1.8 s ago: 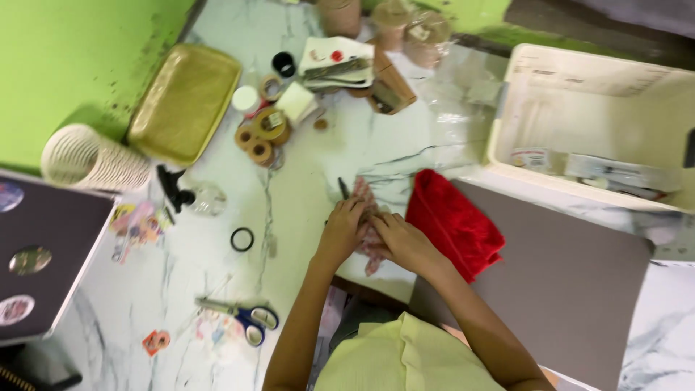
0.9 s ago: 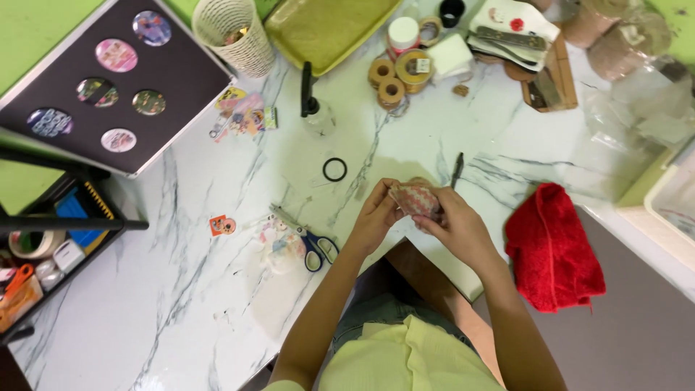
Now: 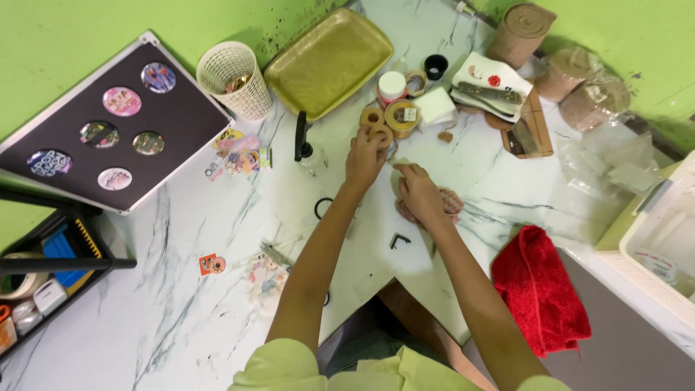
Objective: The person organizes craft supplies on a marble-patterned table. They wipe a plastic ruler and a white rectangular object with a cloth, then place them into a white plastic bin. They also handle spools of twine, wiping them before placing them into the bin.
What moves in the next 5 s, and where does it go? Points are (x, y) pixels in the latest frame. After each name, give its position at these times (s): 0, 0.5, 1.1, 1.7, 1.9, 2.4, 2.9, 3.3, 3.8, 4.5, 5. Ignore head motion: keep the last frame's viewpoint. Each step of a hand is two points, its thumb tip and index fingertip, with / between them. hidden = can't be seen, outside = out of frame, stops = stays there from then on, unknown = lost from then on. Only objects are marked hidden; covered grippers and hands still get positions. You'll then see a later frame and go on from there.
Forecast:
brown spool of twine: (380, 136) (372, 152) (366, 168) (359, 151) (369, 159) (383, 190) (390, 184) (402, 196) (409, 184) (426, 188) (416, 193)
left hand: (385, 154)/(384, 135) (378, 163)/(367, 154) (368, 182)/(365, 169) (365, 153)/(355, 142) (359, 149)/(371, 150) (388, 179)/(383, 177) (377, 162)/(386, 168) (411, 197)/(408, 187) (412, 175)/(404, 173) (420, 201)/(427, 178) (420, 205)/(417, 184)
right hand: (401, 181)/(396, 169) (391, 166)/(397, 165) (386, 175)/(388, 158) (387, 191)/(384, 194) (387, 203)/(387, 208) (402, 174)/(408, 173) (393, 197)/(393, 206) (417, 206)/(419, 201) (415, 196)/(420, 194) (443, 184)/(446, 180) (429, 195)/(430, 188)

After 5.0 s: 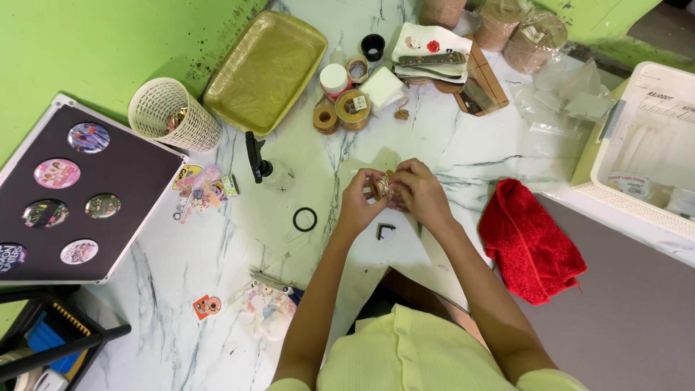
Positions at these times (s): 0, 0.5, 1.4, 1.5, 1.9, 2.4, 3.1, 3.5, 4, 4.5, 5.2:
left hand: (390, 197)/(381, 177) (387, 202)/(378, 185) (380, 193)/(377, 190) (382, 194)/(378, 188) (381, 195)/(379, 186) (383, 198)/(380, 196) (386, 193)/(383, 186) stops

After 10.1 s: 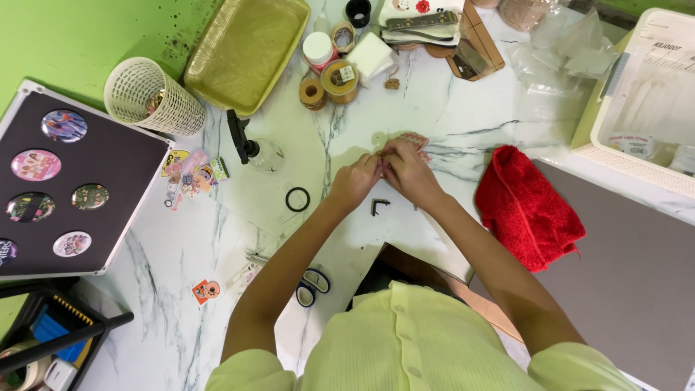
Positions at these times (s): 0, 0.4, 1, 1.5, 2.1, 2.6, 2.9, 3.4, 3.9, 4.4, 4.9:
brown spool of twine: (381, 166) (383, 166) (376, 166) (380, 168) (444, 162) (621, 158) outside outside outside stops
white plastic bin: (645, 100) (645, 100) (645, 100) (645, 100) (645, 100) (645, 100) (645, 100) (645, 100) (645, 100) outside (675, 119)
left hand: (381, 169)/(376, 166) (378, 166)/(374, 162) (377, 167)/(374, 161) (378, 167)/(378, 157) (436, 182)/(438, 150) (589, 181)/(615, 139) outside outside outside (640, 107)/(652, 60) (594, 111)/(606, 78)
right hand: (384, 171)/(386, 161) (390, 172)/(392, 163) (387, 168)/(384, 155) (389, 171)/(392, 155) (449, 179)/(460, 163) (612, 181)/(640, 146) outside outside outside (607, 162)/(610, 148) (604, 131)/(619, 121)

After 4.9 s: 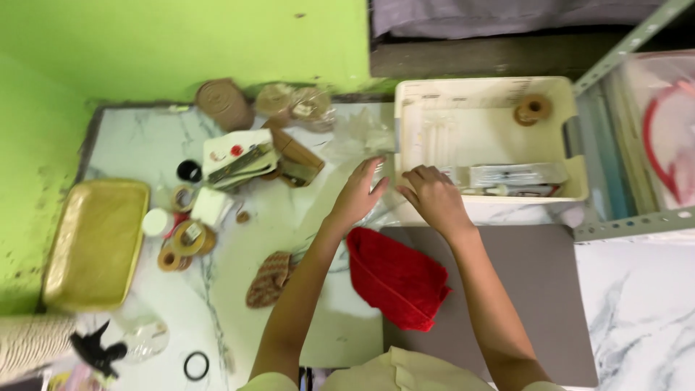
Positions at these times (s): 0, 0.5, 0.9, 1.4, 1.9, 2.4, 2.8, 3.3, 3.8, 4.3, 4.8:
brown spool of twine: (172, 258) (172, 258) (162, 255) (163, 263) (196, 272) (212, 267) (236, 251) (285, 274) (265, 261) (298, 283) (275, 275)
left hand: (387, 179)/(381, 155) (219, 258)/(214, 248) (175, 266)/(142, 247) (174, 271)/(132, 254) (199, 283)/(177, 272) (220, 283)/(195, 265) (241, 269)/(221, 249) (273, 292)/(268, 261) (256, 271)/(251, 253) (281, 302)/(281, 270) (282, 282)/(273, 260)
right hand: (396, 192)/(403, 181) (245, 273)/(231, 255) (196, 288)/(188, 279) (189, 274)/(179, 264) (204, 280)/(195, 255) (251, 283)/(255, 296) (258, 292)/(270, 300) (281, 263)/(278, 260) (276, 293)/(283, 288) (296, 270)/(291, 273) (284, 281)/(280, 274)

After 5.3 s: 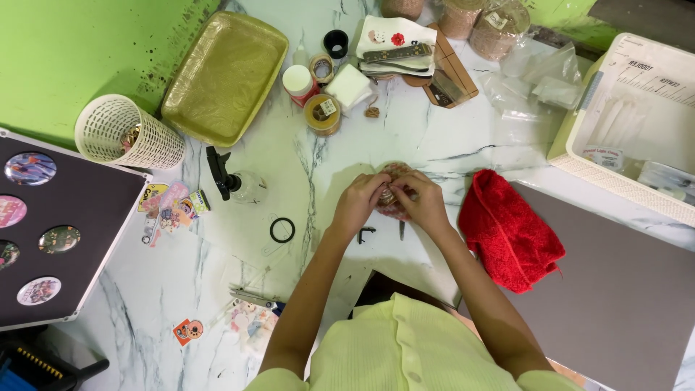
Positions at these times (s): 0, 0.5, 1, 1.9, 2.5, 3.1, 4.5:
brown spool of twine: (386, 194) (374, 197) (375, 191) (374, 191) (372, 190) (376, 181) (536, 177)
left hand: (382, 190)/(387, 178) (371, 200)/(374, 190) (367, 189)/(364, 188) (369, 192)/(368, 184) (366, 189)/(363, 185) (366, 180)/(365, 179) (520, 170)/(530, 163)
right hand: (395, 189)/(396, 183) (389, 191)/(385, 189) (382, 191)/(381, 183) (380, 187)/(379, 183) (373, 199)/(380, 178) (380, 199)/(384, 173) (536, 199)/(561, 173)

